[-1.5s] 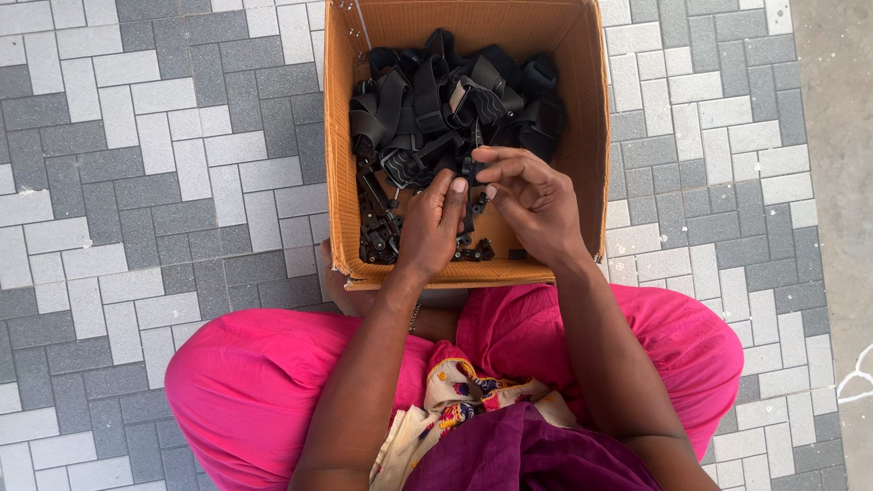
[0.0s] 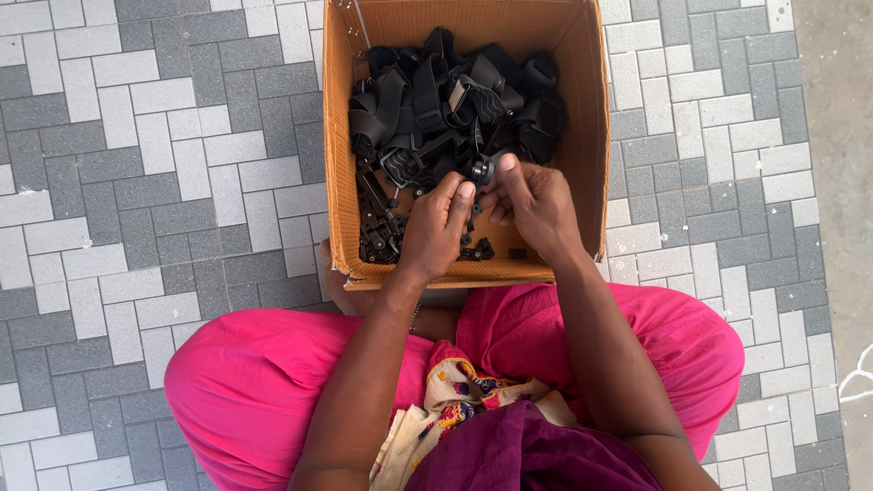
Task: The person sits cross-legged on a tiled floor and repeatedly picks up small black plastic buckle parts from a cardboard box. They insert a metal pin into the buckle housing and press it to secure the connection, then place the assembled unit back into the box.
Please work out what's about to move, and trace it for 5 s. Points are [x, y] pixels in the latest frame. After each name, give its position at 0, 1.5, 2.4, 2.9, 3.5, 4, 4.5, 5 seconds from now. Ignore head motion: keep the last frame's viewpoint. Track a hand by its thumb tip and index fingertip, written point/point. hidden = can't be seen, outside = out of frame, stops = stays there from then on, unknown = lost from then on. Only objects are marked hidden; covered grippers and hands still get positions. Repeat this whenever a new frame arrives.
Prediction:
small black plastic buckle: [482, 170] [481, 171] [474, 167] [475, 174] [470, 184] [467, 190] [471, 185] [479, 178]
left hand: [471, 181]/[472, 209] [473, 183]/[469, 190] [467, 178]/[467, 188] [471, 184]/[457, 150] [460, 176]/[468, 180] [461, 175]/[462, 178] [471, 163]/[473, 169] [475, 180]/[474, 164]
right hand: [500, 162]/[482, 175] [481, 178]/[480, 158] [487, 171]/[485, 154] [479, 181]/[480, 158] [476, 193]/[473, 170] [469, 196]/[466, 170] [464, 184]/[461, 155] [486, 168]/[479, 157]

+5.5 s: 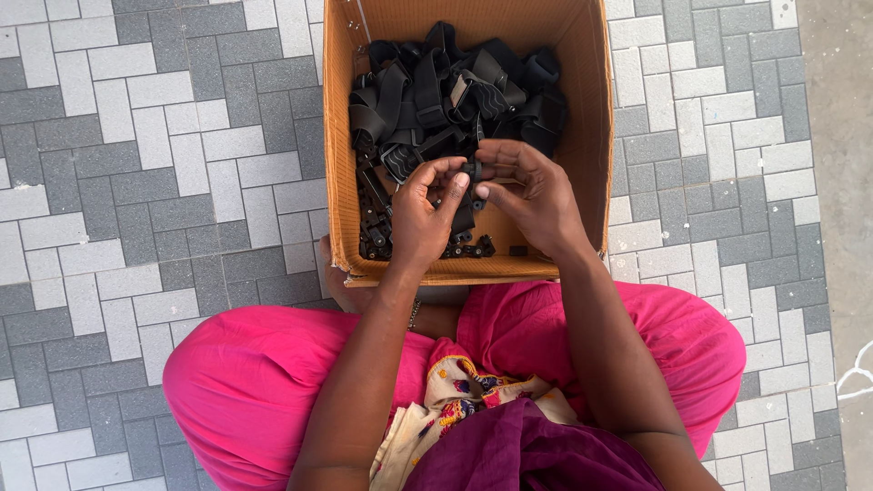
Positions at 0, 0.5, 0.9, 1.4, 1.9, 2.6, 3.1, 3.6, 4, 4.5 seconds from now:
small black plastic buckle: [472, 170] [469, 181] [475, 172] [464, 187] [472, 178] [468, 173] [475, 174] [472, 176] [470, 172] [468, 180]
left hand: [467, 176]/[464, 162] [459, 170]/[458, 196] [470, 181]/[471, 163] [457, 171]/[460, 182] [467, 173]/[464, 163] [468, 177]/[467, 174] [478, 173]/[476, 154] [475, 181]/[468, 178] [455, 171]/[457, 164] [459, 171]/[465, 189]
right hand: [482, 182]/[483, 153] [474, 190]/[475, 166] [485, 169]/[483, 160] [468, 192]/[465, 172] [470, 184]/[471, 161] [471, 188]/[471, 160] [470, 171]/[471, 155] [477, 175]/[474, 165] stops

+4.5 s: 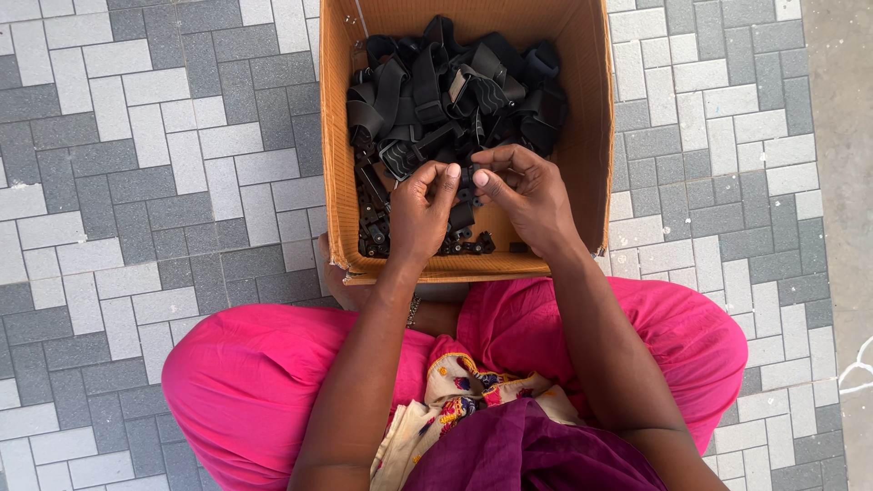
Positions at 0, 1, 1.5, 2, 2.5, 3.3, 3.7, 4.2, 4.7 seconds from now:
left hand: [459, 165]/[465, 184] [458, 160]/[459, 148] [467, 174]/[462, 155] [472, 177]/[467, 162] [470, 180]/[465, 160] [466, 179]/[465, 159] [475, 186]/[475, 170] [474, 165]/[475, 146] [470, 155]/[469, 152]
right hand: [477, 174]/[475, 161] [468, 165]/[465, 156] [473, 182]/[473, 151] [486, 161]/[480, 164] [481, 177]/[479, 158] [476, 179]/[477, 155] [489, 156]/[479, 156] [466, 165]/[469, 144] [464, 171]/[464, 137]

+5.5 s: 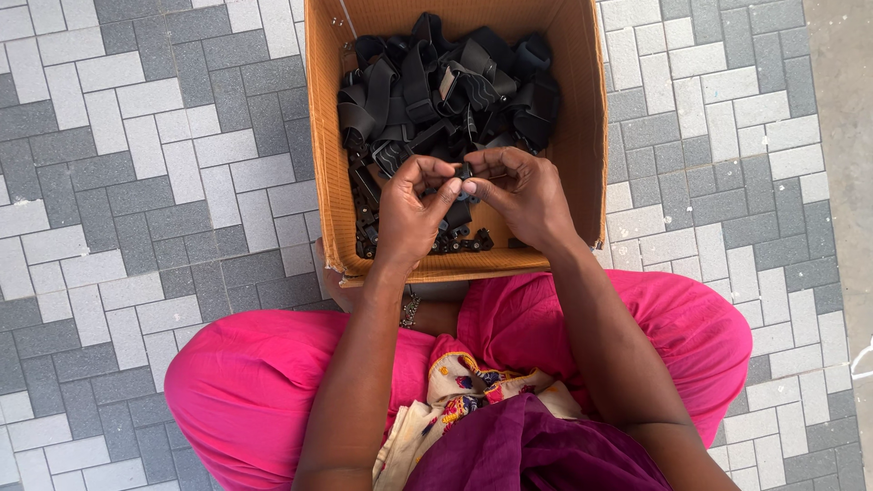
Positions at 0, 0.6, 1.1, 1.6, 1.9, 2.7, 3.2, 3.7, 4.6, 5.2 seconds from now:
small black plastic buckle: [464, 175] [477, 192] [488, 181] stops
small black plastic buckle: hidden hidden hidden [484, 228] [484, 227] [463, 161] [465, 160] stops
left hand: [465, 172]/[458, 162] [445, 218]/[444, 204] [444, 250]/[448, 229] [448, 236]/[452, 230] [463, 228]/[454, 214] [465, 168]/[460, 158] [466, 168]/[458, 155] [475, 176]/[467, 153] [470, 172]/[458, 154] [469, 174]/[459, 157]
right hand: [452, 177]/[457, 148] [474, 200]/[478, 179] [482, 189]/[489, 175] [501, 229]/[489, 225] [495, 242]/[486, 235] [472, 174]/[472, 153] [477, 173]/[474, 155] [481, 160]/[484, 145] [489, 146]/[483, 146] [495, 141]/[485, 151]

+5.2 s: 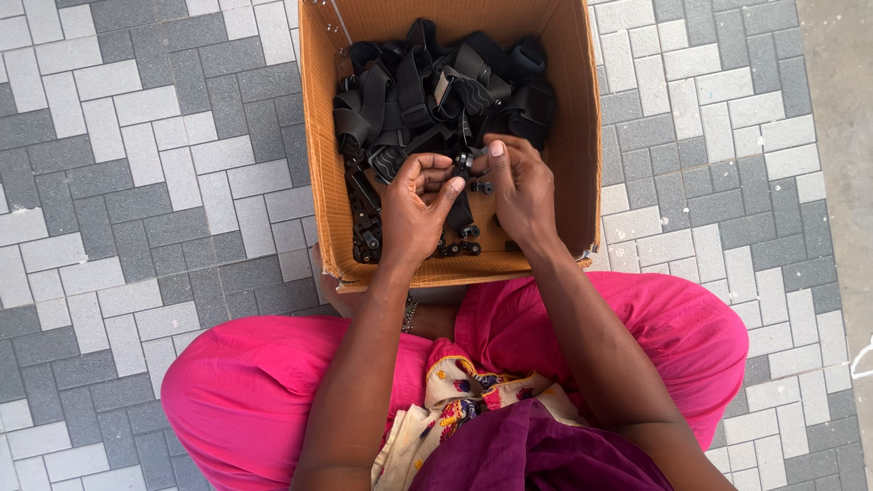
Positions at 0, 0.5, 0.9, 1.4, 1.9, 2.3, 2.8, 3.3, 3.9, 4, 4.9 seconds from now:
right hand: [485, 148]/[476, 158] [482, 150]/[477, 154] [478, 151]/[480, 173] [473, 155]/[474, 147] [472, 162]/[470, 153] [471, 166]/[470, 155] [468, 171]/[472, 157] [477, 159]/[472, 154] [469, 167]/[471, 153] [478, 162]/[471, 160] [477, 168]/[476, 162]

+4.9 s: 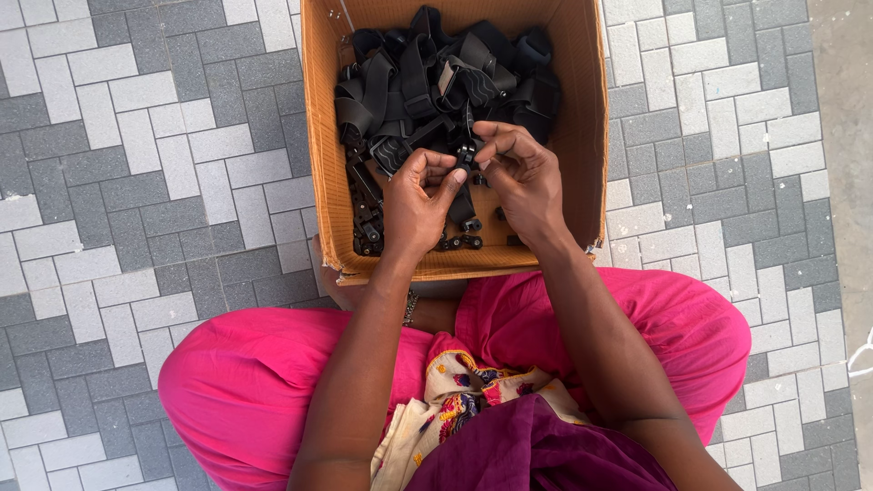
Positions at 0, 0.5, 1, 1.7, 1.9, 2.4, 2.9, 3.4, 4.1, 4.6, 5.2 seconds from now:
small black plastic buckle: [467, 155] [467, 155] [471, 179] hidden hidden hidden hidden hidden hidden hidden hidden
small black plastic buckle: [499, 214] [499, 214] [494, 217] [489, 220] [464, 178] [468, 164] [469, 159] [470, 158] [474, 154] [476, 144] [475, 146]
left hand: [464, 172]/[456, 165] [466, 172]/[459, 166] [457, 180]/[454, 168] [451, 175]/[450, 170] [457, 172]/[454, 169] [472, 174]/[464, 149] [469, 167]/[465, 147] [467, 165]/[467, 140] [465, 158]/[466, 144] [471, 153]/[470, 183] [473, 154]/[468, 174]
right hand: [478, 159]/[478, 153] [472, 156]/[477, 144] [470, 191]/[479, 180] [482, 240]/[496, 235] [461, 193]/[466, 175] [481, 149]/[471, 147] [476, 150]/[468, 162] [477, 147]/[470, 154] [485, 150]/[476, 143] [481, 145]/[478, 129] [483, 139]/[476, 141]

